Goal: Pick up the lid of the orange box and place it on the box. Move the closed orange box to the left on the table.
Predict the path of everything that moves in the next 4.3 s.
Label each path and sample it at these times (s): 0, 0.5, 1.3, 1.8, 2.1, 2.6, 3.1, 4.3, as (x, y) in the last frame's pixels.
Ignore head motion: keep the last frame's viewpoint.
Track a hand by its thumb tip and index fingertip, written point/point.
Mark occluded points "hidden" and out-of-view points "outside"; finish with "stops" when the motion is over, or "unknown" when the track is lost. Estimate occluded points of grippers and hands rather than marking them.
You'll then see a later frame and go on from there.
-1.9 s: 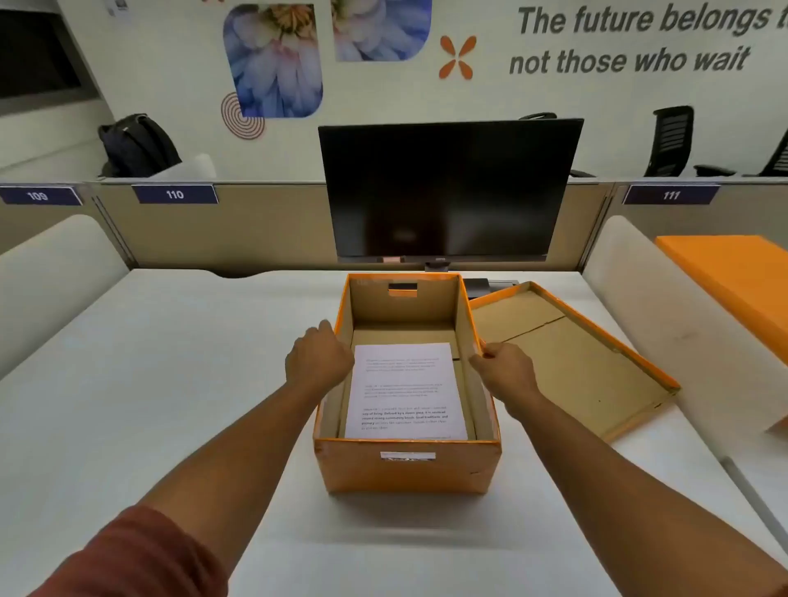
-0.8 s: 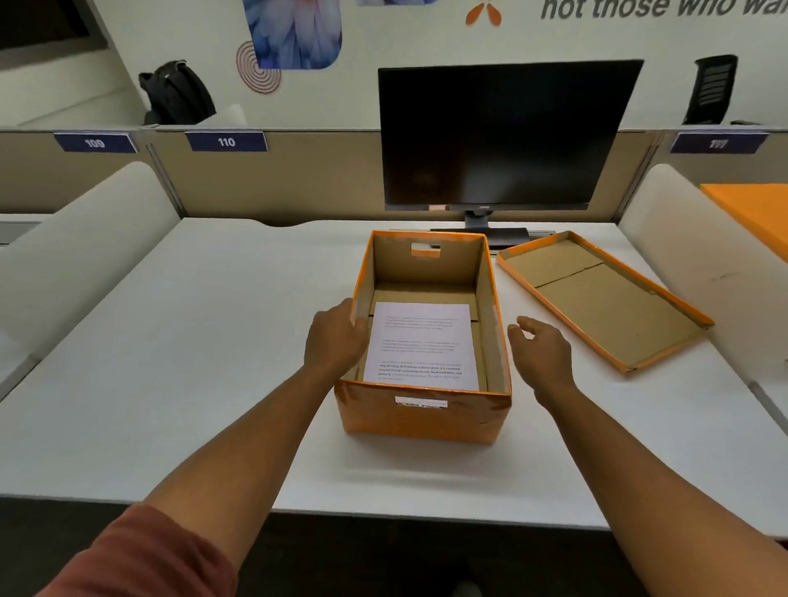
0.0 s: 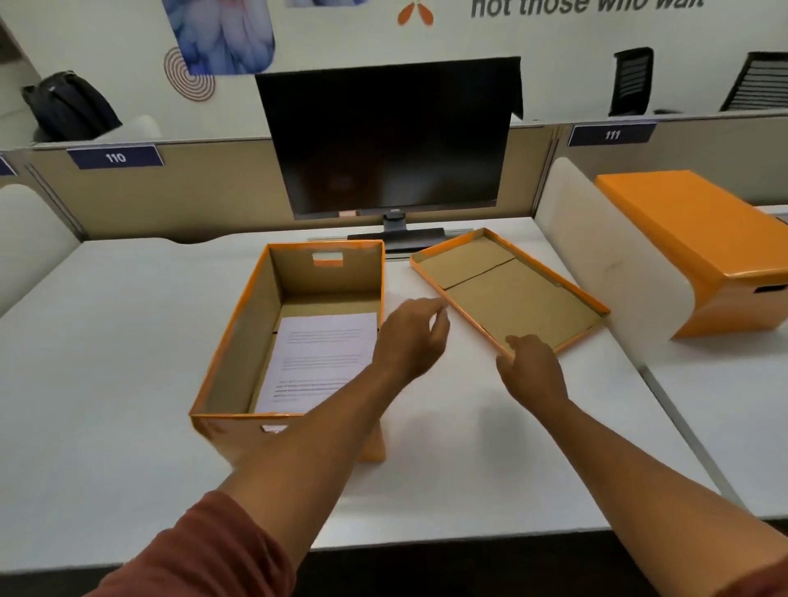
orange box lid: (510, 293) (513, 294) (454, 220) (363, 150) (343, 154) (315, 213) (319, 286) (324, 316)
left hand: (441, 311)/(446, 301) (463, 313)/(466, 326) (427, 297)/(431, 323) (319, 291)/(307, 280) (267, 295)/(284, 297) (201, 301)/(228, 313) (205, 322)/(214, 354) (220, 342)/(224, 371)
right hand: (502, 357)/(510, 343) (522, 366)/(518, 359) (531, 286)/(539, 280) (473, 241)/(475, 238) (452, 227)/(456, 219) (404, 301)/(397, 290) (381, 348)/(386, 355) (382, 376)/(373, 370)

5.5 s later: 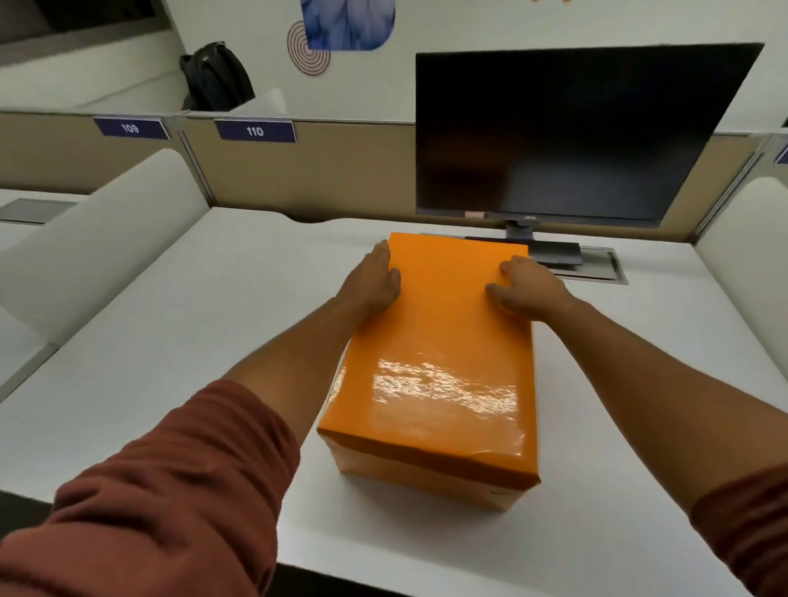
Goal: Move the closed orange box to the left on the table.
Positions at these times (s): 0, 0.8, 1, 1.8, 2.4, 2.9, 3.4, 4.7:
orange cardboard box: (428, 474) (428, 474) (428, 474) (426, 468) (291, 413) (140, 361) (96, 341) (85, 329)
orange box lid: (441, 345) (437, 354) (440, 353) (427, 336) (302, 294) (177, 264) (145, 256) (122, 248)
left hand: (396, 268)/(382, 242) (387, 269)/(377, 267) (374, 282)/(374, 307) (345, 310)/(348, 334) (215, 280)/(236, 304) (114, 246)/(117, 268) (101, 232)/(90, 233) (116, 245)/(113, 230)
right hand: (486, 287)/(503, 284) (489, 283)/(502, 265) (531, 290)/(538, 289) (509, 343)/(497, 336) (363, 290)/(365, 285) (223, 257)/(234, 255) (189, 253)/(207, 253) (158, 244)/(198, 239)

